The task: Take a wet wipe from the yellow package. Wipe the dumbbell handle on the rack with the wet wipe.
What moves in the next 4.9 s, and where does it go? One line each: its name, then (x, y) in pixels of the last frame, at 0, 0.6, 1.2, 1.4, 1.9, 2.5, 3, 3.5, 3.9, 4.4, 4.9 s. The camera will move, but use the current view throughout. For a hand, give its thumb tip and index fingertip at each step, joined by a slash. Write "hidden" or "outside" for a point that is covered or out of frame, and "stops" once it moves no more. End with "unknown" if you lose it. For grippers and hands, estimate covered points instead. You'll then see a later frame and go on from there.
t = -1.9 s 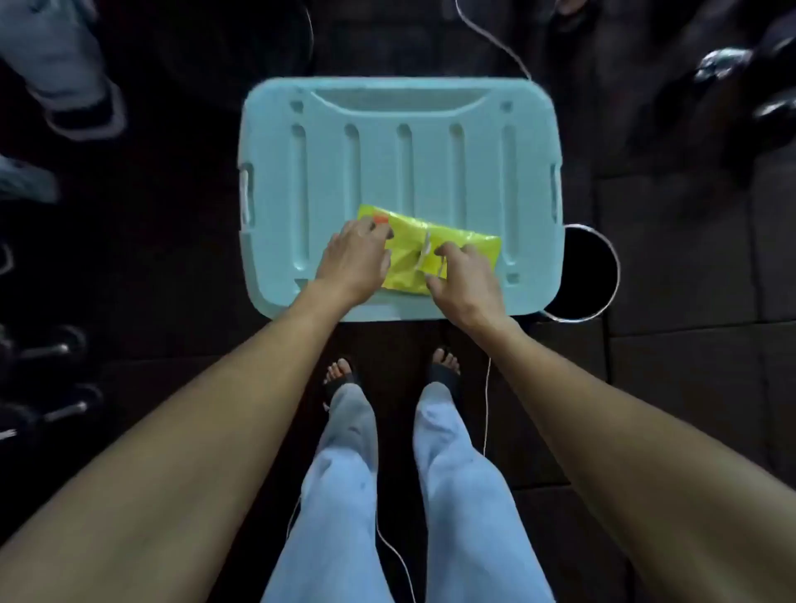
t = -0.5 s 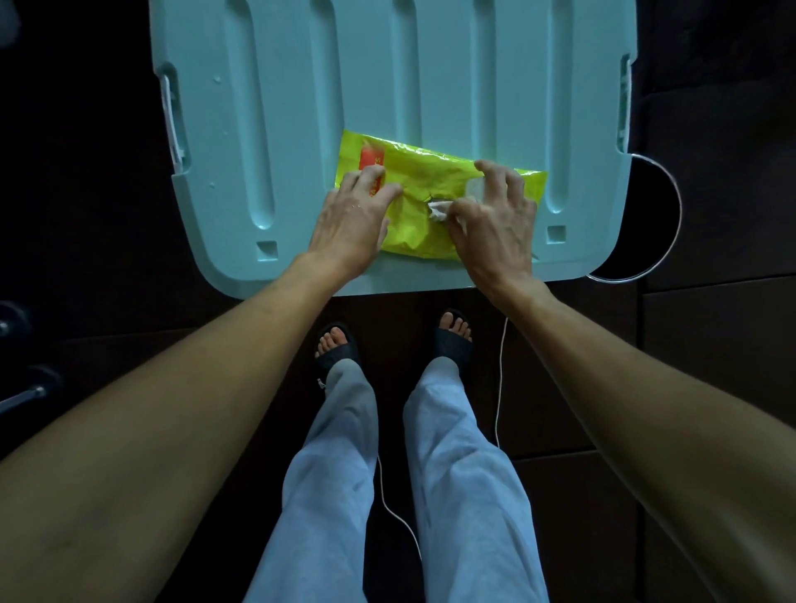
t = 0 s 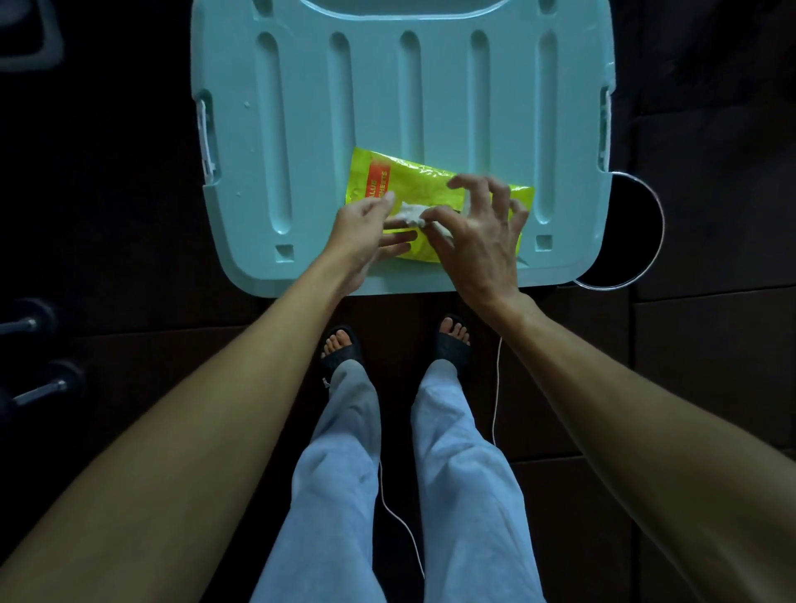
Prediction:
white wet wipe: (414, 215) (412, 232) (373, 204) (372, 205) (366, 213) (381, 213) (352, 233) (34, 390) outside outside hidden
yellow wet wipe package: (437, 209) (436, 211) (438, 211) (438, 211) (441, 214) (443, 216) (428, 221) (252, 328) (252, 328) hidden hidden
left hand: (397, 203)/(402, 207) (397, 222)/(395, 215) (372, 238)/(388, 206) (365, 240)/(388, 191) (387, 254)/(421, 206) (357, 223)/(373, 187) (347, 244)/(344, 241) (13, 414)/(19, 375) outside unknown
right hand: (426, 222)/(431, 222) (433, 240)/(435, 215) (419, 243)/(430, 199) (425, 254)/(419, 207) (449, 270)/(441, 222) (429, 245)/(427, 214) (386, 251)/(401, 216) (52, 382)/(0, 375) outside unknown

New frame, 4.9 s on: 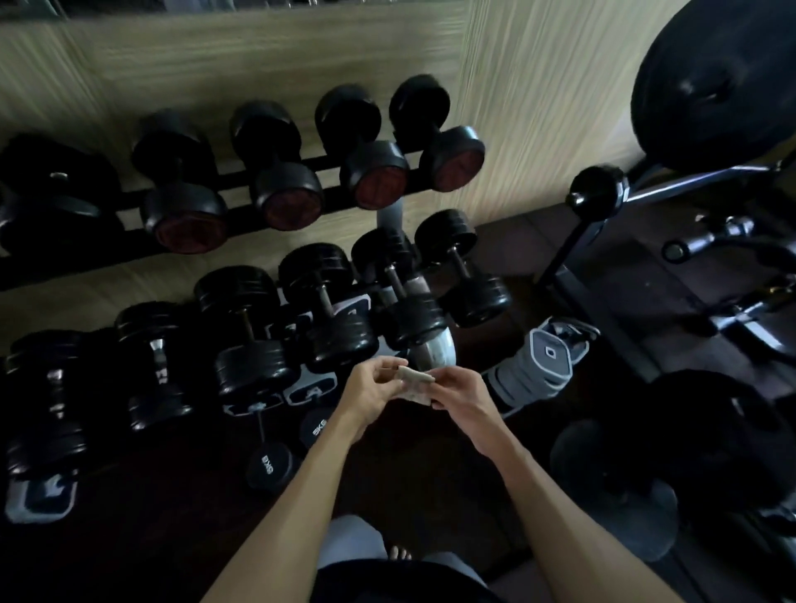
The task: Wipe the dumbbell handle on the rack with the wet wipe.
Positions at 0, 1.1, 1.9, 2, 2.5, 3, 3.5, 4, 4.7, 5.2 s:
white wet wipe: (415, 384) (470, 172) (461, 111) (458, 117) (444, 117) (439, 118) (439, 126) (443, 117) (447, 135) (447, 135)
left hand: (405, 383)/(408, 365) (440, 170)/(441, 162) (454, 112)/(446, 113) (458, 113)/(449, 117) (449, 123)/(448, 135) stops
right hand: (422, 383)/(419, 381) (468, 167)/(467, 167) (461, 104)/(465, 109) (459, 110)/(463, 121) (437, 116)/(441, 124) (434, 118)/(433, 119) (437, 127)/(431, 120) (436, 116)/(435, 114) (443, 135)/(439, 132) (442, 132)/(441, 140)

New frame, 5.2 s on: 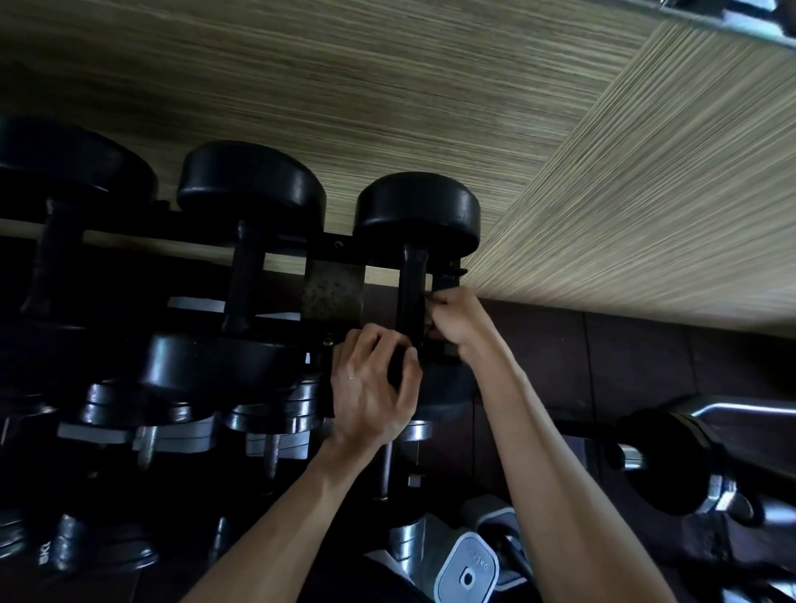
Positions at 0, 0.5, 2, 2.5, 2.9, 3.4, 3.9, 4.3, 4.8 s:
white wet wipe: (430, 313) (431, 313) (416, 300) (415, 325) (415, 275) (412, 268) (412, 317) (371, 282) (392, 268)
left hand: (407, 349)/(406, 354) (409, 349)/(406, 353) (401, 345)/(402, 349) (399, 343)/(402, 348) (401, 344)/(403, 351) (400, 345)/(402, 349) (415, 332)/(419, 292) (365, 277)/(378, 277) (395, 262)/(403, 274)
right hand: (424, 302)/(414, 317) (428, 303)/(413, 315) (418, 304)/(413, 312) (419, 326)/(410, 332) (420, 278)/(408, 281) (415, 277)/(407, 287) (420, 312)/(416, 307) (441, 319)/(428, 312) (447, 322)/(433, 316)

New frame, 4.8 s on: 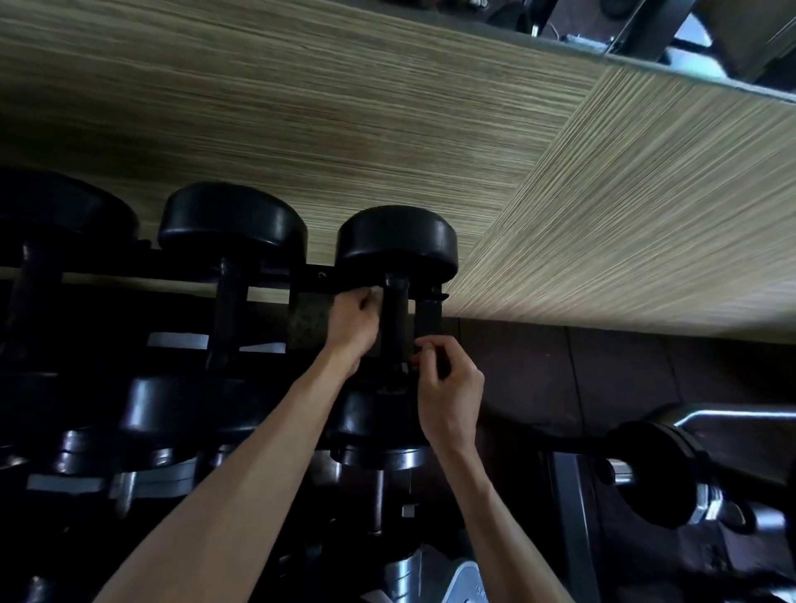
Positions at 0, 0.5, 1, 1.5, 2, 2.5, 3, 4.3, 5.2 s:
white wet wipe: (374, 297) (385, 285) (381, 283) (374, 320) (384, 332) (377, 348) (377, 351) (388, 284) (394, 296)
left hand: (377, 291)/(386, 302) (391, 277)/(387, 286) (382, 277)/(375, 285) (374, 318)/(387, 328) (388, 331)/(387, 338) (370, 349)/(374, 345) (376, 356)/(380, 351) (395, 287)/(397, 285) (399, 297)/(398, 300)

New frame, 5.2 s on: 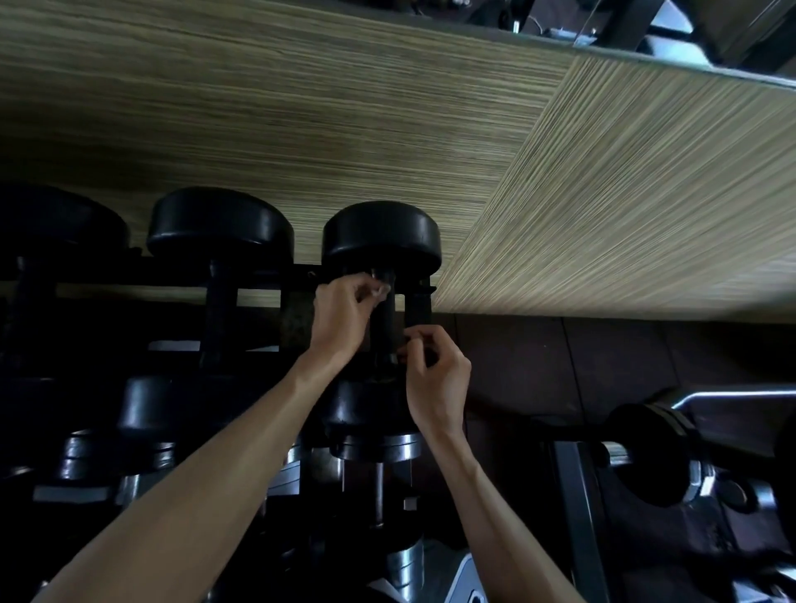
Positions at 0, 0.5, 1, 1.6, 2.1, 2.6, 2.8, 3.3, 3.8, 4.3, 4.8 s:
white wet wipe: (379, 290) (383, 341) (380, 283) (385, 325) (315, 341) (240, 298) (233, 300) (213, 295) (217, 299) (233, 311) (221, 275)
left hand: (384, 290)/(384, 293) (386, 339)/(391, 332) (339, 338)/(358, 341) (342, 343)/(359, 346) (222, 353)/(221, 334) (162, 344)/(180, 338) (164, 344)/(181, 340) (161, 344)/(179, 340) stops
right hand: (418, 339)/(406, 334) (386, 346)/(390, 331) (390, 295)/(386, 284) (389, 335)/(387, 328) (318, 338)/(314, 331) (230, 292)/(217, 307) (227, 294)/(218, 318) (216, 298)/(203, 311) (226, 295)/(217, 324) (228, 308)/(212, 320) (220, 269)/(208, 290)

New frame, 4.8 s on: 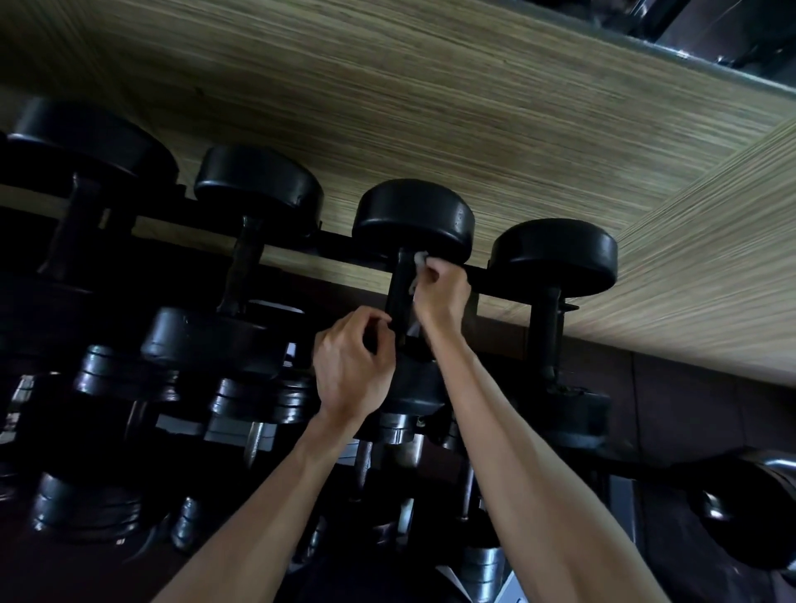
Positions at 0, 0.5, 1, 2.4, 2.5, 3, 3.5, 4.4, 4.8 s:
white wet wipe: (420, 264) (416, 263) (416, 273) (404, 293) (405, 283) (411, 270) (412, 275) (368, 293) (385, 258)
left hand: (380, 322)/(390, 322) (380, 321)/(390, 322) (379, 320)/(391, 323) (380, 322)/(390, 326) (380, 323)/(392, 325) (381, 321)/(393, 325) (382, 321)/(393, 327) (373, 285)/(357, 290) (389, 261)/(399, 270)
right hand: (419, 258)/(406, 275) (419, 256)/(411, 284) (421, 272)/(411, 290) (414, 294)/(405, 298) (417, 286)/(410, 297) (418, 265)/(415, 275) (417, 274)/(413, 277) (429, 320)/(424, 310) (435, 321)/(420, 319)

